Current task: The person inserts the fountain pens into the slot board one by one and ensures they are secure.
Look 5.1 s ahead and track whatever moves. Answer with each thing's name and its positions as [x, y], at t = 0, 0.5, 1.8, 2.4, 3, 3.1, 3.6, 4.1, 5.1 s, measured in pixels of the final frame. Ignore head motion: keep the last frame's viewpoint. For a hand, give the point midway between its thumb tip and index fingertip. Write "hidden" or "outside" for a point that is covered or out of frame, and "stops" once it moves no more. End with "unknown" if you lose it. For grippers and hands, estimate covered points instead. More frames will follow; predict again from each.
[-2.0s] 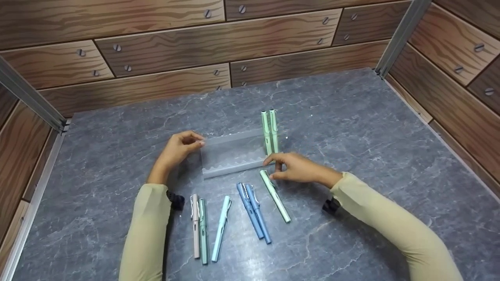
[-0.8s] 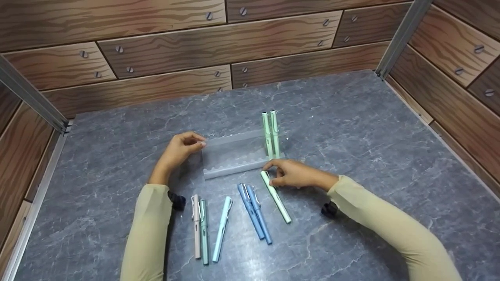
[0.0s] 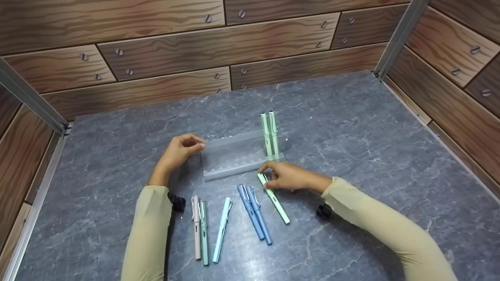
light green fountain pen: [273, 198] [274, 199] [277, 200] [278, 198] [278, 195] [278, 193] [279, 179] [277, 171] [269, 147]
right hand: [268, 183] [265, 184] [266, 187] [268, 184] [270, 179] [271, 177] [273, 162] [272, 153] [268, 129]

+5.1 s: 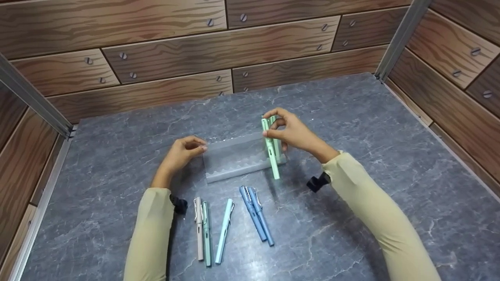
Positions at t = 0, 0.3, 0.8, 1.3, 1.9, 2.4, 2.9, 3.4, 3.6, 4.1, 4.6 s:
light green fountain pen: [271, 149] [270, 144] [267, 137] [266, 136] [264, 137] [262, 138] [261, 139] [262, 140] stops
right hand: [269, 130] [270, 126] [269, 119] [268, 119] [267, 122] [266, 123] [265, 125] [265, 128] stops

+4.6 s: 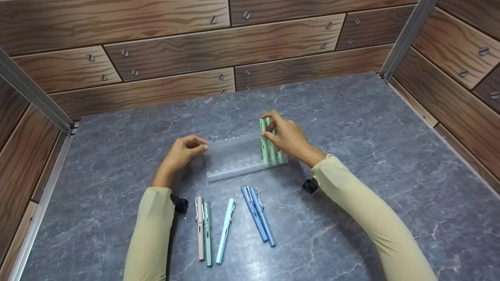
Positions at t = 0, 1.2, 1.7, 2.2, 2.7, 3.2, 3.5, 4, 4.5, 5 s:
right hand: [267, 130] [267, 129] [266, 130] [266, 129] [269, 131] [263, 150] [261, 162] [261, 181] [262, 194] [260, 196]

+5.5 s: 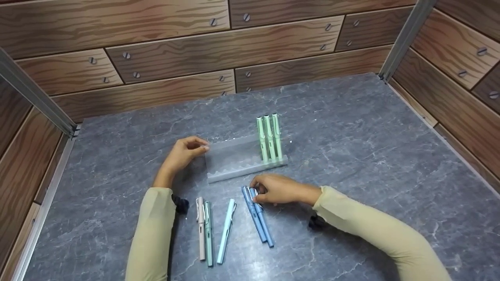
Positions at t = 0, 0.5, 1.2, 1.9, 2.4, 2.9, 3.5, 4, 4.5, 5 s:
blue fountain pen: [262, 218] [268, 213] [272, 211] [274, 211] [276, 208] [276, 199] [273, 182] [266, 168] [263, 160] [262, 153]
right hand: [259, 197] [260, 195] [261, 195] [261, 196] [262, 194] [264, 182] [264, 165] [260, 150] [259, 142] [259, 135]

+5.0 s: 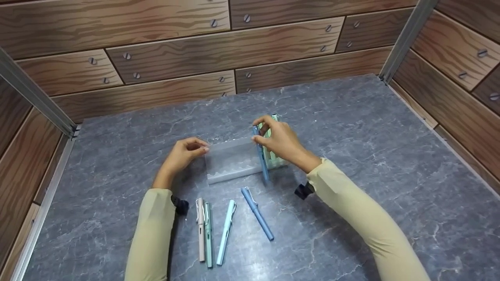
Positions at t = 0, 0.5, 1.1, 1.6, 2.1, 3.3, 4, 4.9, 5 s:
blue fountain pen: [262, 154] [260, 146] [258, 141] [258, 142] stops
right hand: [259, 136] [261, 129] [261, 126] [260, 128] [260, 131] [258, 133] [258, 132] [255, 148] [255, 152]

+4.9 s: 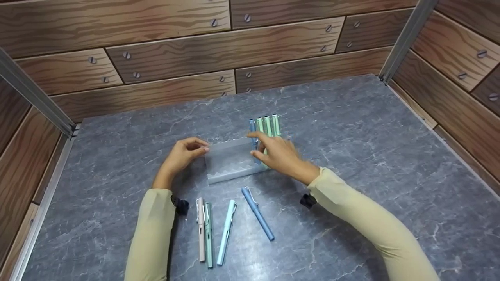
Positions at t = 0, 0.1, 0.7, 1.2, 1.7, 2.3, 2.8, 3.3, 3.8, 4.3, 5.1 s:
right hand: [256, 148] [255, 152] [254, 179] [255, 191] [254, 195] [253, 196] [251, 198] [250, 199] stops

